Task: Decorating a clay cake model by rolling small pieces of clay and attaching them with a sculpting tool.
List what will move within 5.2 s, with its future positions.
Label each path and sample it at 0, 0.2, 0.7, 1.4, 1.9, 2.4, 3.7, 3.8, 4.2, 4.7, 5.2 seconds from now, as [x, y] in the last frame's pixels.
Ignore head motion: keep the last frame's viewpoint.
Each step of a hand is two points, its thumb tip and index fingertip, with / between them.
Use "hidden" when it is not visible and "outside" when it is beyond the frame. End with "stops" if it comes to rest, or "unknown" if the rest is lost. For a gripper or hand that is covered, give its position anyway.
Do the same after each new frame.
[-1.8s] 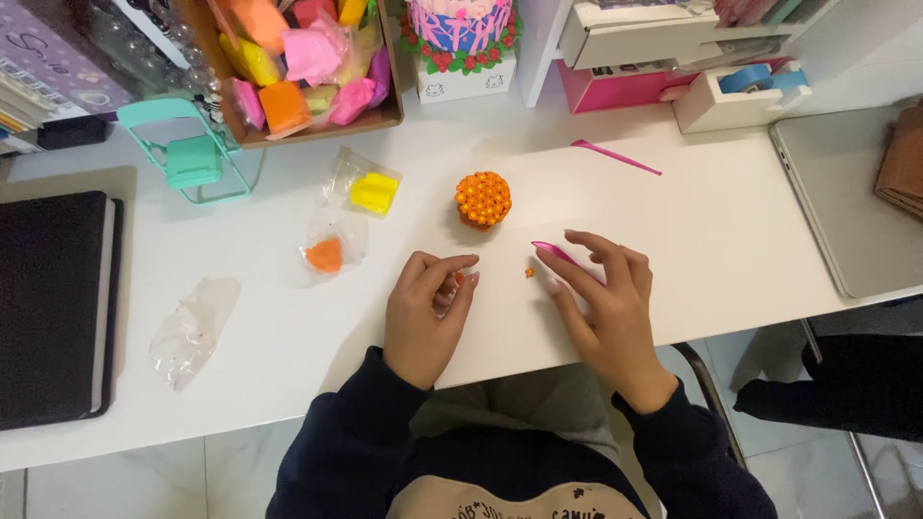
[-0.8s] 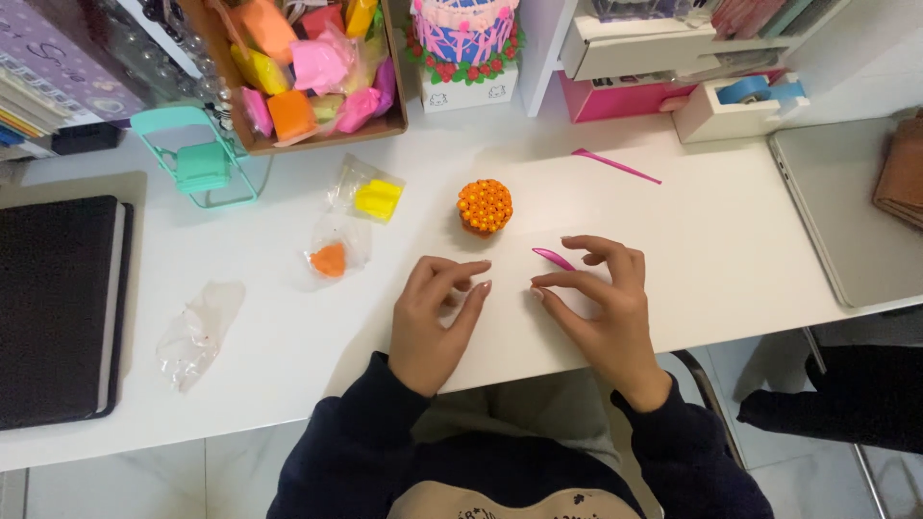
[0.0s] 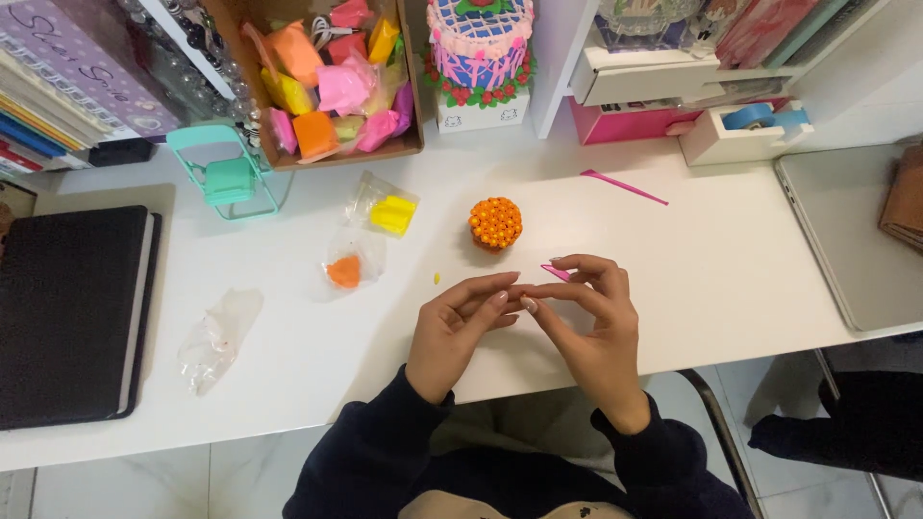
small orange clay flower: [525, 296] [525, 294] [523, 295] [521, 301] [523, 306] [521, 306] hidden hidden [529, 315] [522, 320] [542, 287]
left hand: [507, 297]/[516, 274] [507, 299]/[515, 277] [508, 298]/[516, 279] [516, 307]/[509, 275] [515, 308]/[509, 277] [514, 306]/[508, 276] [526, 320]/[517, 281] [526, 319]/[517, 279] [523, 317]/[516, 276] [518, 311]/[514, 277] [503, 297]/[486, 265]
right hand: [525, 302]/[529, 290] [527, 299]/[535, 278] [525, 304]/[528, 287] [519, 308]/[522, 290] [516, 309]/[520, 296] [516, 312]/[520, 297] [517, 323]/[522, 307] [517, 321]/[523, 308] [517, 317]/[524, 305] [517, 324]/[522, 311] [545, 292]/[549, 281]

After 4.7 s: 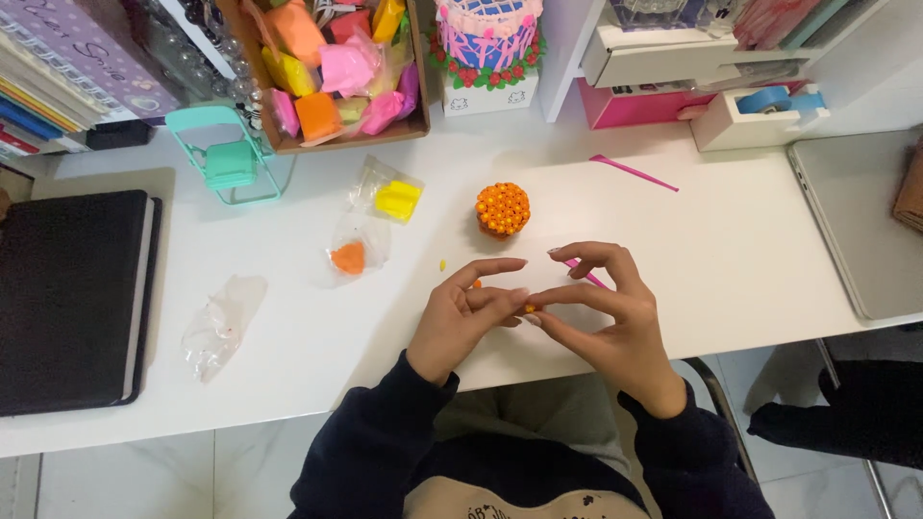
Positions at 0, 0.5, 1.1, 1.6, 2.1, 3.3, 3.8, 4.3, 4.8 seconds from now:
small orange clay flower: [531, 308] [550, 275] [551, 281] [563, 288] [570, 283] stops
pink sculpting knife: [591, 278] [591, 278] [591, 278] [591, 278] [591, 278] [637, 302] [628, 302] stops
left hand: [526, 299]/[521, 265] [511, 285]/[493, 252] [523, 298]/[513, 274] [523, 300]/[518, 278] [524, 299]/[521, 279] [565, 316]/[557, 274] [564, 317]/[569, 281] [563, 317]/[570, 282] [562, 317]/[559, 273]
right hand: [525, 313]/[531, 299] [553, 280]/[557, 269] [556, 280]/[554, 266] [570, 288]/[568, 282] [605, 277]/[608, 270] [598, 320]/[602, 316] [588, 319]/[596, 323] stops

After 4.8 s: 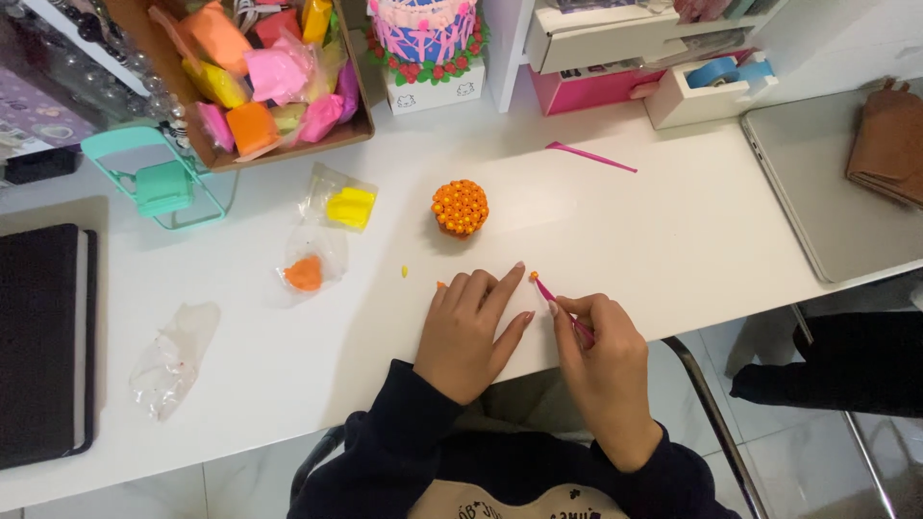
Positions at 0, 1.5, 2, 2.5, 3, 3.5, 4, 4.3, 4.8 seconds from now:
pink sculpting knife: [564, 310] [562, 283] [559, 286] [561, 287] [556, 311] [570, 290] stops
right hand: [556, 310]/[563, 314] [562, 286]/[559, 278] [560, 289]/[557, 280] [564, 288]/[561, 277] [549, 302]/[551, 298] [566, 286]/[563, 274] stops

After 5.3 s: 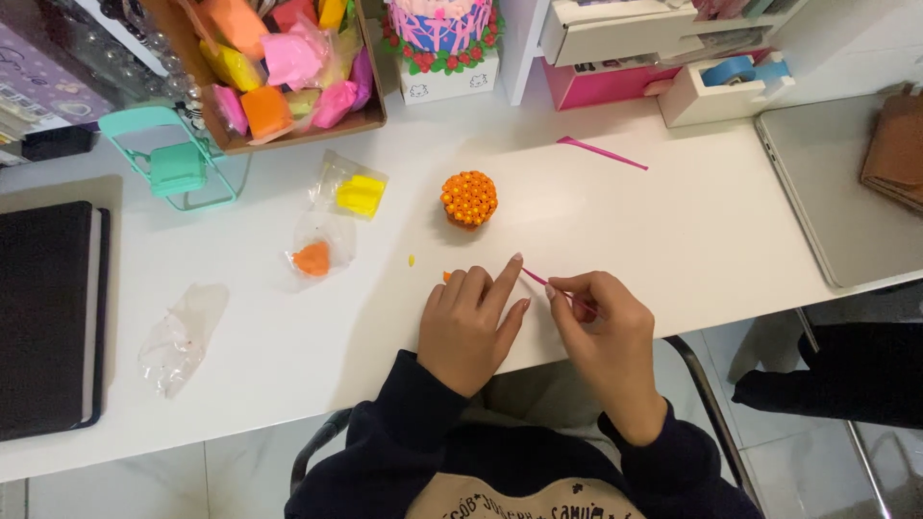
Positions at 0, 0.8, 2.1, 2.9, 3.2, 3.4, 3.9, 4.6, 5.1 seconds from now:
small orange clay flower: [520, 273] [516, 272] [529, 259] [520, 276] [519, 276] [520, 275] [521, 275] [506, 242] [472, 242]
pink sculpting knife: [560, 291] [565, 267] [574, 276] [575, 286] [570, 267] [567, 261] [567, 262] [565, 250] [557, 248]
left hand: [524, 299]/[517, 259] [524, 298]/[511, 268] [523, 296]/[502, 254] [524, 301]/[517, 268] [522, 300]/[511, 271] [522, 300]/[512, 272] [522, 300]/[515, 273] [506, 296]/[477, 248] [457, 265]/[446, 150]
right hand: [552, 292]/[554, 291] [557, 274]/[557, 261] [564, 282]/[571, 273] [565, 293]/[571, 282] [570, 275]/[565, 261] [564, 270]/[558, 256] [565, 271]/[558, 259] [558, 259]/[558, 246] [547, 258]/[548, 247]

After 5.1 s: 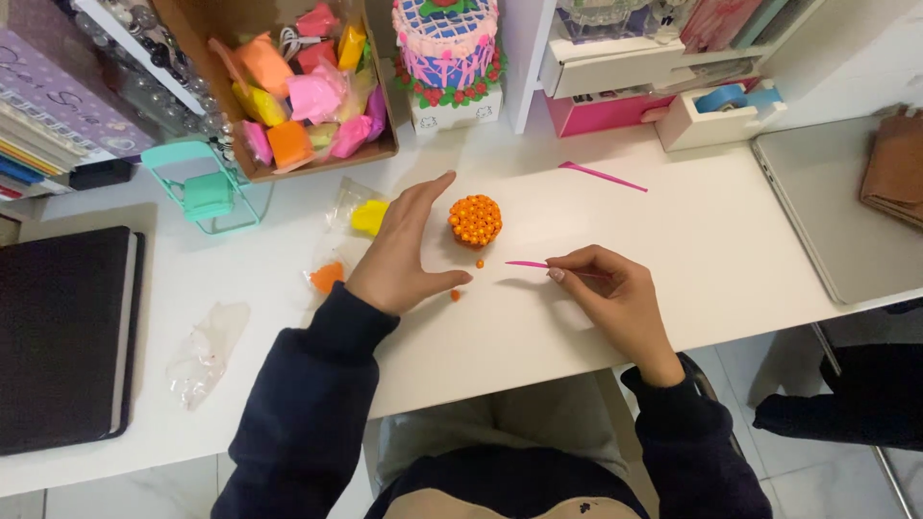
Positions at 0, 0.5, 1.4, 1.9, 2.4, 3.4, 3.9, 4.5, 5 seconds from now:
small orange clay flower: [479, 262] [479, 262] [478, 263] [478, 263] [477, 262] [485, 208] [490, 214] [564, 339] [564, 339]
pink sculpting knife: [560, 267] [539, 274] [521, 278] [520, 277] [518, 275] [532, 235] [531, 239] [532, 243] [592, 246]
orange and brown clay cake: [475, 221] [474, 219] [466, 211] [450, 187] [451, 184] [466, 200] [468, 201] [470, 200] [461, 193]
left hand: [464, 284]/[453, 176] [471, 256]/[475, 168] [469, 244]/[468, 168] [469, 223]/[452, 151] [467, 214]/[456, 151] [476, 230]/[473, 172] [477, 229]/[475, 172] [476, 226]/[474, 168] [468, 212]/[460, 163]
right hand: [550, 276]/[551, 265] [530, 276]/[540, 272] [516, 278]/[527, 278] [514, 275]/[527, 278] [515, 277]/[524, 278] [522, 233]/[532, 237] [518, 233]/[528, 236] [521, 237]/[531, 242] [586, 249]/[599, 248]

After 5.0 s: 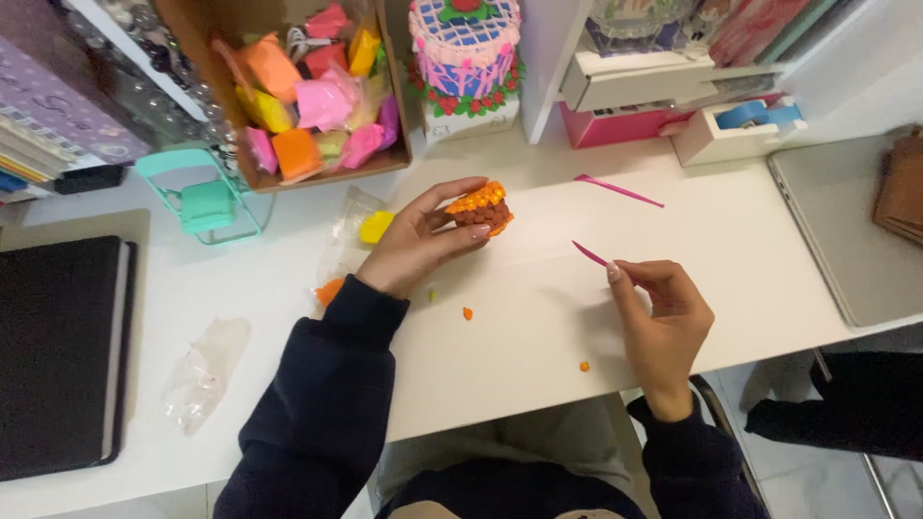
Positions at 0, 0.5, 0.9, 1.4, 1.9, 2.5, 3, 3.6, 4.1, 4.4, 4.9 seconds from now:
small orange clay flower: [584, 365] [584, 365] [584, 365] [584, 364] [584, 364] [585, 365] [589, 319] [550, 289] stops
pink sculpting knife: [616, 268] [642, 365] [637, 404] [643, 382] [642, 384] [641, 384] [649, 341] [617, 312] stops
orange and brown clay cake: [480, 211] [486, 215] [487, 217] [489, 221] [488, 222] [489, 224] [502, 238] [539, 284] stops
left hand: [489, 231]/[478, 178] [489, 239]/[490, 191] [488, 241]/[492, 193] [490, 245]/[492, 196] [489, 245]/[493, 196] [490, 246]/[495, 197] [501, 258]/[512, 214] [531, 299]/[556, 261] stops
right hand: [609, 271]/[622, 271] [642, 369]/[647, 368] [633, 398]/[642, 419] [643, 389]/[645, 386] [639, 390]/[642, 392] [639, 391]/[643, 392] [649, 348]/[659, 351] [609, 313]/[623, 319] [605, 311]/[624, 317] [603, 309]/[618, 315] [603, 308]/[618, 313]

